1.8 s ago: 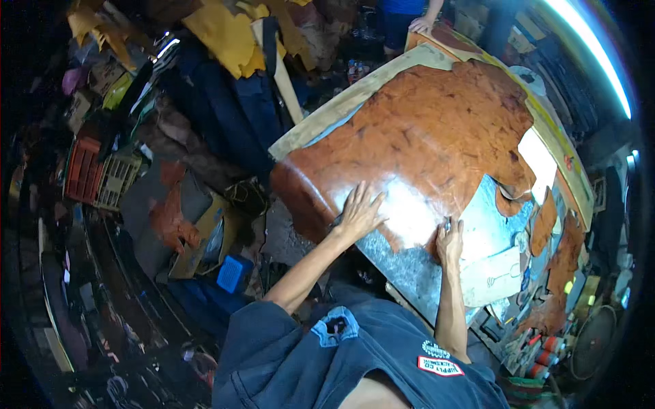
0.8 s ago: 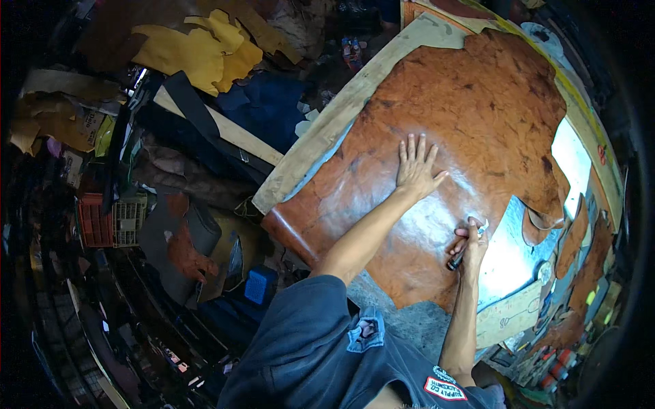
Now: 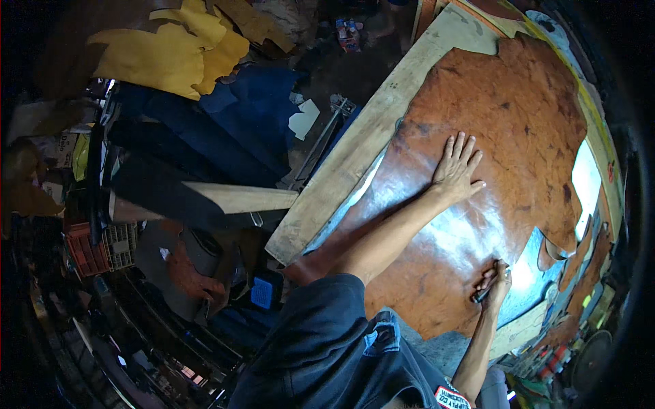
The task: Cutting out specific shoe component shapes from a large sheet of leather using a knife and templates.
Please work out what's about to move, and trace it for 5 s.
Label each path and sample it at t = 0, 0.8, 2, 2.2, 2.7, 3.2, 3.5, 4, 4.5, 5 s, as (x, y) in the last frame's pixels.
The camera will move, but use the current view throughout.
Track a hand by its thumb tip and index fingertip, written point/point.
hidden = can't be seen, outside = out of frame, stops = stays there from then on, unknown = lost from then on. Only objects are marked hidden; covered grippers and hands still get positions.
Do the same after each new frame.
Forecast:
large brown leather hide: (476, 184) (476, 184) (476, 184) (476, 184) (476, 184) (476, 184) (476, 184) (476, 184) (476, 184) (449, 212)
dark-handled cutting knife: (484, 290) (482, 298) (478, 294) (480, 288) (482, 270) (480, 278) (466, 308) (442, 338) (499, 354) (477, 312)
right hand: (503, 261)/(495, 264) (502, 271)/(494, 276) (499, 264)/(493, 268) (501, 260)/(494, 264) (500, 244)/(496, 247) (500, 254)/(494, 258) (489, 284)/(477, 291) (442, 331)/(435, 331) (500, 347)/(502, 349) (473, 317)/(483, 310)

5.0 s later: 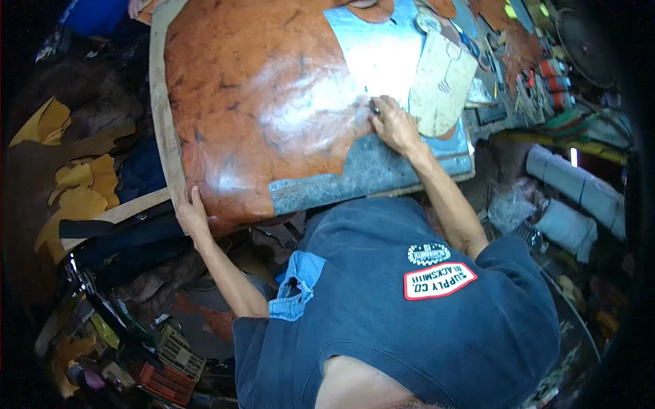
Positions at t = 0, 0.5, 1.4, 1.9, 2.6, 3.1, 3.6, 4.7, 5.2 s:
large brown leather hide: (261, 87) (266, 85) (269, 52) (249, 63) stops
dark-handled cutting knife: (375, 108) (382, 118) outside outside (473, 117) hidden hidden hidden (444, 151)
large cardboard template marked 80: (442, 84) (442, 84) (442, 84) (442, 84) (442, 80) (437, 60) (494, 134) (474, 111) (477, 97)
left hand: (195, 187)/(186, 189) (208, 204)/(199, 207) (284, 137)/(257, 125) (272, 143)/(243, 131) (298, 143)/(275, 129) (306, 150)/(285, 130) (287, 143)/(272, 121) (304, 153)/(289, 127) (292, 155)/(277, 132)
right hand: (376, 115)/(379, 101) (378, 127)/(381, 109) outside outside (472, 84)/(468, 88) (490, 84)/(484, 75) (479, 147)/(486, 133) (471, 131)/(484, 118) (481, 147)/(487, 126)

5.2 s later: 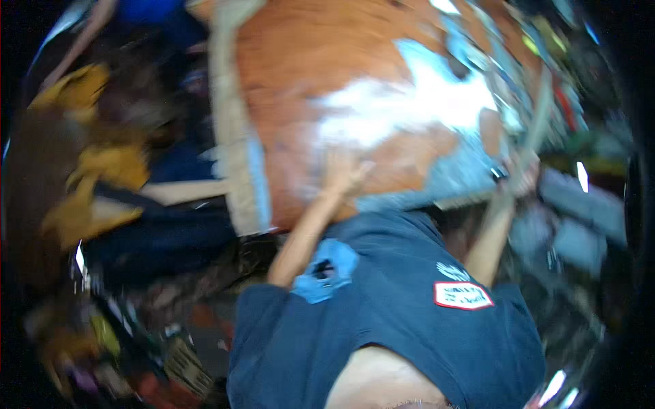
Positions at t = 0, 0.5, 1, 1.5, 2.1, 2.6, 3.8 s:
dark-handled cutting knife: (498, 174) (510, 215) hidden hidden (510, 129) (510, 120) (461, 175)
large cardboard template marked 80: (535, 128) (538, 192) (542, 167) (428, 108) (314, 139) (302, 140) (329, 129)
small metal template: hidden (521, 127) (521, 127) (521, 127) (516, 126) (511, 116) (446, 146)
left hand: (371, 165)/(357, 141) (389, 154)/(377, 126) (449, 204)/(451, 177) (393, 115)/(386, 104) (288, 140)/(288, 132) (286, 143)/(275, 137) (424, 155)/(427, 135)
right hand: (528, 171)/(532, 154) (549, 204)/(540, 193) (557, 181)/(548, 162) (450, 100)/(443, 96) (509, 127)/(520, 130) (510, 120)/(522, 120) (447, 160)/(446, 166)

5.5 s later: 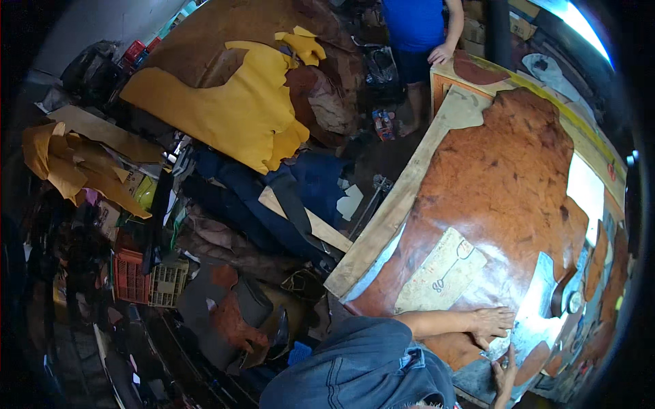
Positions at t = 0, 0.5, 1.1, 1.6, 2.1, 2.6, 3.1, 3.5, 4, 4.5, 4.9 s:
dark-handled cutting knife: hidden hidden (493, 360) (494, 359) (494, 360) (495, 359) (453, 408) (495, 338) (501, 331) stops
small metal template: (497, 345) (504, 347) (511, 357) (513, 356) (513, 355) (515, 355) (518, 357) (515, 351) (517, 345) stops
left hand: (482, 352)/(504, 337) (479, 348)/(498, 328) (472, 347)/(488, 333) (475, 343)/(490, 333) (473, 346)/(488, 335) (475, 345)/(490, 336) (489, 357)/(488, 347) (508, 373)/(491, 357) (503, 375)/(489, 358) (501, 373)/(489, 356) (499, 370)/(489, 353)
right hand: (493, 367)/(511, 344) (492, 359)/(511, 342) (489, 360)/(500, 348) (490, 359)/(505, 344) (489, 361)/(504, 346) (492, 360)/(505, 345) (467, 399)/(463, 391) (488, 341)/(496, 335) (499, 329)/(508, 329) stops

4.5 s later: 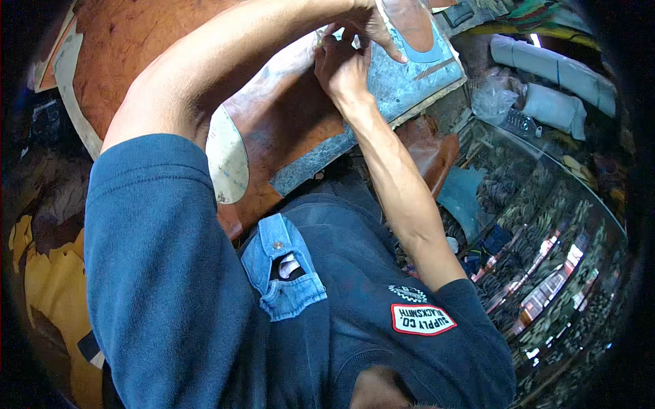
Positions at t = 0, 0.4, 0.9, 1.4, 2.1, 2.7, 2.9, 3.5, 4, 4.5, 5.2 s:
dark-handled cutting knife: (320, 43) (321, 47) (334, 75) (342, 99) (351, 91) (369, 69) (388, 61) (336, 41) (349, 43) (369, 45) (366, 56)
small metal template: (340, 36) (338, 39) (339, 56) (342, 69) (345, 61) (337, 63) (335, 63) (336, 66) (337, 67) (337, 64) (340, 61)
left hand: (389, 67)/(355, 72) (382, 68)/(350, 71) (387, 70)/(357, 70) (393, 69)/(365, 65) (332, 70)/(336, 59) (328, 76)/(338, 69) (329, 75)/(336, 69) (336, 76)/(338, 65) (333, 78)/(343, 58) (331, 75)/(341, 59) (332, 69)/(345, 54)
right hand: (316, 50)/(325, 40) (317, 51)/(325, 41) (334, 83)/(338, 75) (345, 102)/(348, 92) (361, 101)/(349, 92) (382, 70)/(371, 66) (397, 65)/(386, 58) (338, 43)/(327, 35) (352, 45)/(340, 38) (375, 48)/(364, 40) (362, 56)/(363, 48)

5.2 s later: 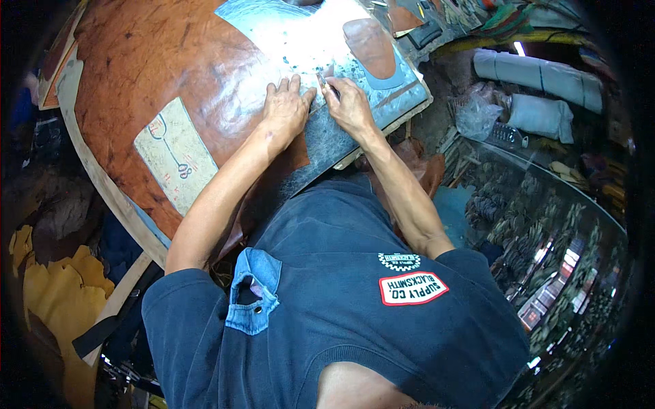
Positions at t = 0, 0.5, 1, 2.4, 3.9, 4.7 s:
dark-handled cutting knife: (331, 89) (329, 91) (343, 132) (411, 6) (340, 65) (358, 63)
large cardboard template marked 80: (176, 155) (176, 155) (176, 155) (176, 155) (172, 175) (167, 164)
small metal template: (311, 94) (310, 93) (309, 95) (303, 89) (294, 71) (294, 71)
left hand: (300, 103)/(312, 88) (300, 104)/(313, 89) (299, 108)/(306, 86) (310, 110)/(280, 84) (236, 163)/(205, 163) (246, 188)/(218, 182)
right hand: (326, 90)/(328, 81) (326, 94)/(327, 83) (343, 134)/(342, 123) (415, 14)/(405, 6) (318, 47)/(314, 45) (347, 28)/(348, 45)

